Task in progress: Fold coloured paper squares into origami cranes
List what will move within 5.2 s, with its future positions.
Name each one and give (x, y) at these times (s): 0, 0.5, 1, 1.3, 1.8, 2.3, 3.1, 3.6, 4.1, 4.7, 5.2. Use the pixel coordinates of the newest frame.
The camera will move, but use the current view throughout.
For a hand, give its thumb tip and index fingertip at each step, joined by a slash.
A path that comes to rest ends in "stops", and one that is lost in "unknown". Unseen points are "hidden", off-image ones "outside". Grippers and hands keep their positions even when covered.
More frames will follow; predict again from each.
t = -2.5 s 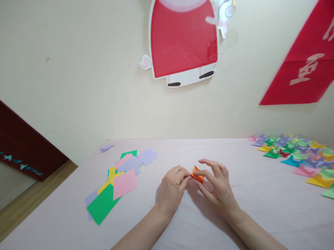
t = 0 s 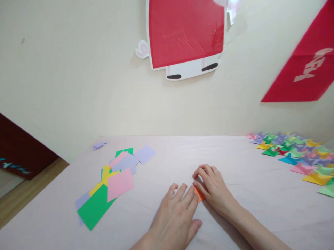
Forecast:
orange origami paper: (198, 194) (199, 193) (197, 192) (197, 193) (196, 192) (195, 192) (197, 191) (197, 192) (194, 188) (188, 192) (189, 194)
left hand: (204, 223)/(199, 196) (202, 234)/(200, 202) (200, 234)/(199, 204) (200, 232)/(198, 206) (202, 234)/(203, 202) (203, 232)/(202, 202) (205, 233)/(201, 201) (204, 237)/(200, 208) (198, 221)/(201, 199) (185, 203)/(192, 192) (186, 195)/(190, 202)
right hand: (197, 181)/(195, 180) (209, 195)/(201, 196) (200, 190)/(203, 196) (199, 187)/(201, 192) (199, 187)/(201, 192) (198, 186)/(201, 192) (201, 192)/(198, 186) (205, 188)/(197, 183) (207, 191)/(202, 192) (197, 193)/(191, 196) (196, 195)/(191, 200)

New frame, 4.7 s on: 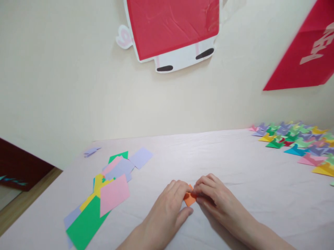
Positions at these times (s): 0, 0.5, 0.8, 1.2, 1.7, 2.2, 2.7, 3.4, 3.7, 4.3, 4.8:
left hand: (187, 210)/(194, 198) (187, 201)/(192, 209) (185, 198)/(189, 206) (184, 197)/(186, 205) (185, 197)/(186, 205) (185, 197)/(188, 204) (181, 198)/(187, 200) (182, 199)/(186, 201) (181, 197)/(185, 200) (180, 197)/(184, 197) (180, 200)/(188, 196)
right hand: (199, 197)/(193, 201) (198, 200)/(194, 206) (196, 197)/(195, 204) (194, 195)/(196, 202) (196, 194)/(196, 201) (194, 194)/(194, 200) (197, 195)/(194, 200) (197, 200)/(194, 200) (196, 199)/(193, 200) (192, 198)/(193, 200) (202, 197)/(193, 199)

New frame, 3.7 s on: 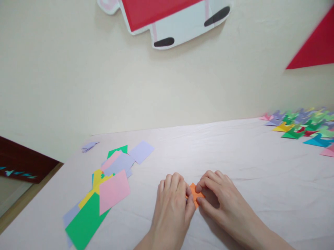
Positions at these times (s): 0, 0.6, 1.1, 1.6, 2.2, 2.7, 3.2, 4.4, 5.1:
orange origami paper: (195, 195) (196, 191) (196, 196) (193, 197) (195, 205) (198, 203) (217, 211) (217, 204) (216, 202)
left hand: (186, 194)/(190, 197) (185, 193)/(189, 193) (185, 197)/(194, 193) (183, 201)/(192, 190) (189, 208)/(190, 195) (194, 208)/(195, 191) (200, 226)/(213, 204) (222, 244)/(221, 222) (223, 241)/(223, 216)
right hand: (203, 196)/(200, 197) (199, 195)/(199, 197) (210, 194)/(199, 196) (208, 196)/(198, 196) (208, 197)/(199, 203) (206, 205)/(207, 208) (217, 208)/(210, 211) (224, 203)/(228, 214) (224, 199)/(227, 207)

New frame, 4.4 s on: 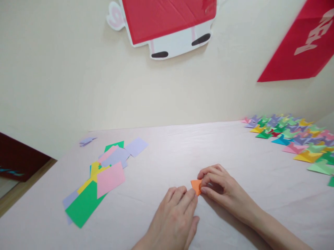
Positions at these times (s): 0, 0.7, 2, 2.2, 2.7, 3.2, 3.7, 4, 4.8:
orange origami paper: (197, 187) (197, 186) (198, 185) (197, 185) (197, 185) (199, 185) (195, 190) (192, 194) (188, 192)
left hand: (198, 216)/(199, 200) (199, 214)/(201, 196) (198, 212)/(200, 193) (199, 212)/(200, 193) (198, 210)/(198, 196) (188, 213)/(201, 199) (191, 206)/(199, 196) (189, 206)/(196, 200) (186, 198)/(188, 204)
right hand: (202, 186)/(204, 193) (202, 184)/(204, 189) (205, 187)/(201, 185) (205, 188)/(201, 185) (209, 186)/(200, 184) (209, 185)/(196, 176) (209, 194)/(201, 194) (200, 192)/(191, 195) (199, 194)/(191, 196)

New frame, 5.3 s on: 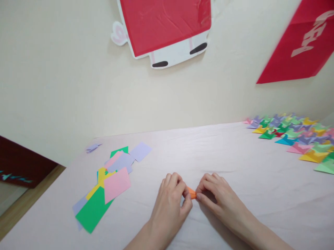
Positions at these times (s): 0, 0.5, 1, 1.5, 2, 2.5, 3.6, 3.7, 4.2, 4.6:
orange origami paper: (192, 194) (191, 194) (192, 194) (193, 193) (193, 194) (192, 194) (188, 187) (188, 189) (191, 193) (191, 189)
left hand: (185, 194)/(187, 199) (185, 195)/(188, 198) (183, 195)/(188, 196) (183, 195)/(188, 194) (181, 196)/(187, 192) (186, 196)/(189, 193) (188, 190)/(192, 192) (190, 189)/(193, 193) (191, 187)/(188, 191) (191, 189)/(189, 190)

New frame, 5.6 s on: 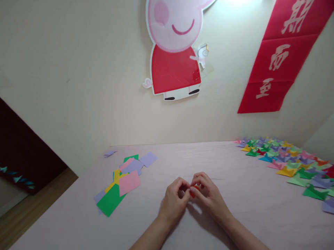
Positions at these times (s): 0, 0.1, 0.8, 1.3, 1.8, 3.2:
left hand: (189, 189)/(190, 191) (189, 189)/(190, 192) (182, 192)/(189, 189) (183, 194)/(190, 194) (187, 190)/(188, 192) (185, 181)/(187, 187)
right hand: (192, 187)/(193, 188) (192, 187)/(194, 191) (195, 190)/(191, 190) (193, 192)/(193, 195) (199, 185)/(194, 189) (192, 185)/(191, 187)

